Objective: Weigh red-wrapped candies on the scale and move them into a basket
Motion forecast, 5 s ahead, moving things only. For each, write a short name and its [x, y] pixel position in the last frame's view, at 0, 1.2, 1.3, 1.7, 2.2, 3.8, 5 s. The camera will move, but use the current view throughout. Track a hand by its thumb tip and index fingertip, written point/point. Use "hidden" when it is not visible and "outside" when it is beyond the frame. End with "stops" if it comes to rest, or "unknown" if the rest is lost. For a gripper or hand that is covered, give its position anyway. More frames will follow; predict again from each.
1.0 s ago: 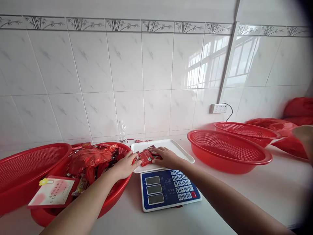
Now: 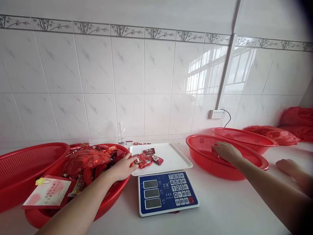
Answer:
square red candy packet: [143, 161] [145, 156] [146, 154] [156, 144] hidden hidden hidden
left hand: [139, 165]/[137, 157] [137, 165]/[135, 153] [137, 165]/[134, 153] [137, 165]/[135, 154] [134, 162]/[133, 152] [123, 169]/[125, 169] unknown

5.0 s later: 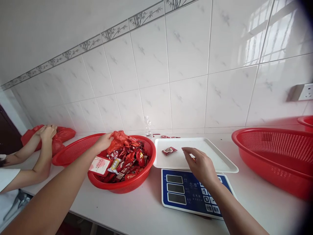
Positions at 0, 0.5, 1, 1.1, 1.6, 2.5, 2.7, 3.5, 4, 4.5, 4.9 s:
red plastic bag: hidden [57, 154] [84, 182] stops
long red and white snack packet: hidden hidden hidden hidden hidden hidden hidden hidden hidden [134, 153] [161, 142]

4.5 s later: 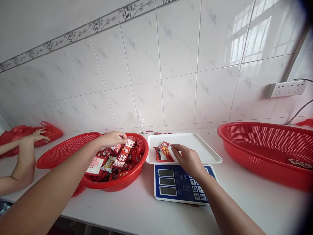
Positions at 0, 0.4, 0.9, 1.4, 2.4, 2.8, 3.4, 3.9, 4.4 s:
red and yellow candy packets: [164, 154] [164, 154] [164, 154] [164, 154] [164, 154] [164, 154] [169, 156] [177, 157] [172, 148]
long red and white snack packet: [126, 149] [153, 138] [173, 143] stops
small red and white candy: hidden hidden hidden hidden [151, 142] [169, 145] hidden hidden hidden
left hand: [129, 143]/[126, 144] [149, 129]/[147, 129] [154, 140]/[157, 134] [128, 157]/[131, 148] [146, 140]/[145, 144] [171, 143]/[168, 138] [178, 142]/[172, 141] [185, 154]/[178, 140] [182, 151]/[175, 146]
right hand: [174, 149]/[170, 147] [177, 146]/[173, 144] [174, 149]/[171, 145] [171, 152]/[168, 147] [174, 147]/[171, 145] [181, 144]/[177, 142] [184, 145]/[184, 146] [192, 139]/[186, 136] [190, 141]/[184, 138]

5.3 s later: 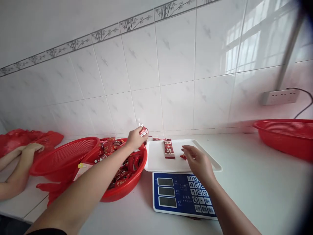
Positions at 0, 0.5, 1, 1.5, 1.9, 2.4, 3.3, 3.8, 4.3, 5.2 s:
red and yellow candy packets: [143, 132] [82, 145] [75, 159] stops
long red and white snack packet: [169, 149] [169, 149] [169, 149] [178, 148] [173, 156] [96, 128] hidden hidden hidden hidden
tiny red candy: [183, 157] [183, 157] [183, 155] [182, 153] [173, 150] hidden hidden hidden hidden hidden
red candy with gold print: hidden hidden hidden hidden hidden hidden hidden [126, 143] [160, 147] [160, 147]
left hand: [147, 135]/[144, 136] [89, 141]/[87, 136] [155, 148]/[156, 141] [181, 155]/[183, 151] [182, 153]/[180, 152] [99, 133]/[99, 127] [129, 178]/[133, 169] [130, 147]/[130, 144] [135, 162]/[137, 159] [129, 148]/[130, 145]
right hand: [185, 150]/[182, 148] [181, 151]/[180, 150] [184, 155]/[181, 150] [186, 157]/[179, 153] [184, 163]/[176, 149] [182, 154]/[179, 148] [179, 156]/[174, 154] stops

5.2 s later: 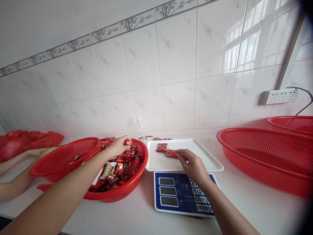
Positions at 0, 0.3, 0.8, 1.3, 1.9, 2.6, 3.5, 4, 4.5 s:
red rectangular candy: [172, 154] [173, 153] [174, 154] [173, 155] [174, 154] [165, 153] [166, 134] hidden hidden
red and black candy: [128, 142] [155, 154] [163, 158] [163, 158] [163, 158] [163, 161] hidden hidden hidden
left hand: [130, 148]/[131, 145] [155, 146]/[156, 141] [126, 177]/[127, 174] [125, 174]/[126, 175] [130, 141]/[131, 142] [148, 159]/[149, 152] [148, 159]/[148, 153] [143, 157]/[146, 155] [136, 168]/[135, 164]
right hand: [179, 154]/[175, 154] [179, 153]/[175, 153] [179, 155]/[175, 154] [178, 155]/[175, 154] [179, 155]/[175, 154] [168, 159]/[164, 153] [167, 136]/[168, 135] [245, 137]/[256, 136] [154, 150]/[156, 141]

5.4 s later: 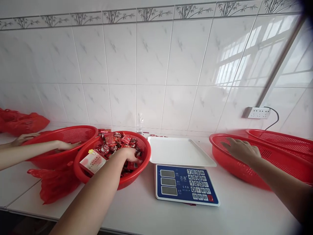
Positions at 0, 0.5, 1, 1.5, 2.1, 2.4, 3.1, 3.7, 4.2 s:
red candy with yellow mark: hidden hidden hidden [138, 136] [170, 149] [171, 149] [171, 148] [170, 149] [173, 145]
small dark red candy: hidden hidden hidden hidden [158, 135] [160, 146] [160, 146] hidden hidden
red and white wrapped candies: hidden hidden hidden hidden hidden hidden [127, 143] [159, 143] [161, 148]
left hand: [141, 164]/[136, 160] [143, 160]/[140, 148] unknown
right hand: [219, 140]/[222, 139] [170, 150]/[167, 146] [177, 153]/[173, 151] [179, 151]/[175, 150] [178, 150]/[174, 149] [179, 150]/[174, 149] [180, 150]/[174, 149] [174, 153]/[170, 147] [175, 152]/[173, 148]

